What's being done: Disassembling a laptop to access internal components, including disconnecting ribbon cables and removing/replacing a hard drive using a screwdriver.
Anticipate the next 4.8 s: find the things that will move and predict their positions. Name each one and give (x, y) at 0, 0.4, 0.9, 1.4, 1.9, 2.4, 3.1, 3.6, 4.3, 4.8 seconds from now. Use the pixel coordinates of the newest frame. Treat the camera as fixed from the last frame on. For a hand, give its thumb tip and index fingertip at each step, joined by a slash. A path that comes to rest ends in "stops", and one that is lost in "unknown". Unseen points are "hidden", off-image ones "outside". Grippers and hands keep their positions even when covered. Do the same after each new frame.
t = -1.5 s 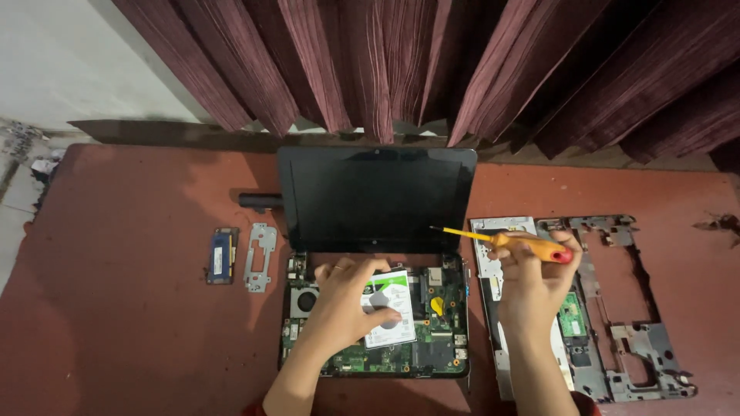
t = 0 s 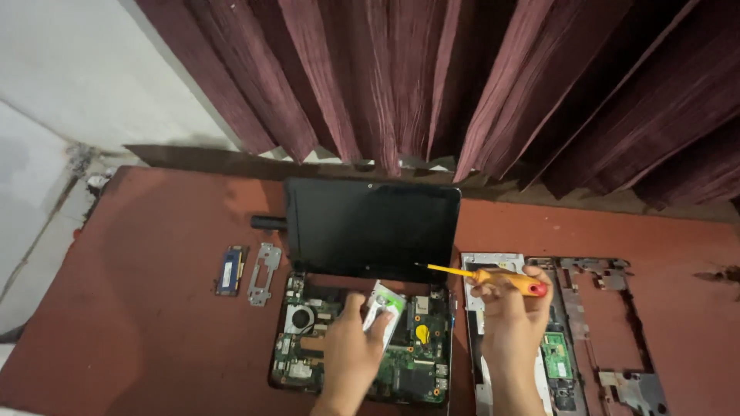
hard drive with white and green label: (384, 312) (364, 321) (362, 322) (340, 316) (331, 300) (332, 301) (338, 298) stops
yellow screwdriver with red cap: (487, 277) (486, 303) (468, 306) (427, 293) (418, 292) (415, 290) (423, 290) stops
left hand: (388, 312)/(371, 310) (356, 305)/(344, 289) (355, 305)/(358, 312) (335, 301)/(316, 299) (323, 287)/(329, 292) (325, 288)/(332, 284) (330, 287)/(336, 283) stops
right hand: (501, 281)/(525, 270) (494, 303)/(535, 296) (477, 307)/(514, 301) (466, 303)/(454, 285) (464, 292)/(449, 278) (464, 295)/(455, 268) (457, 307)/(462, 293) (453, 309)/(458, 295) (451, 309)/(467, 291) (448, 308)/(468, 294)

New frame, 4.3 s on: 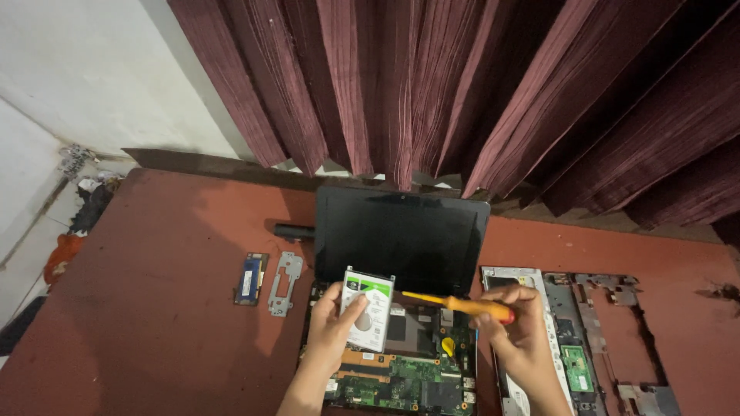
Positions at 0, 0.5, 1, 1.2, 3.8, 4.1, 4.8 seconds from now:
hard drive with white and green label: (365, 311) (367, 310) (365, 309) (395, 360) (379, 346) stops
yellow screwdriver with red cap: (457, 304) (456, 302) (454, 304) (516, 366) (520, 311) (509, 311) (467, 358)
left hand: (363, 299)/(365, 295) (364, 296)/(367, 295) (362, 297)/(365, 296) (391, 346)/(387, 335) (240, 397)/(232, 389) (243, 390)/(241, 384) (365, 319)/(373, 324)
right hand: (484, 319)/(500, 301) (483, 318)/(504, 303) (476, 326)/(487, 302) (560, 386)/(570, 374) (544, 308)/(534, 308) (528, 312)/(520, 312) (551, 362)/(519, 363)

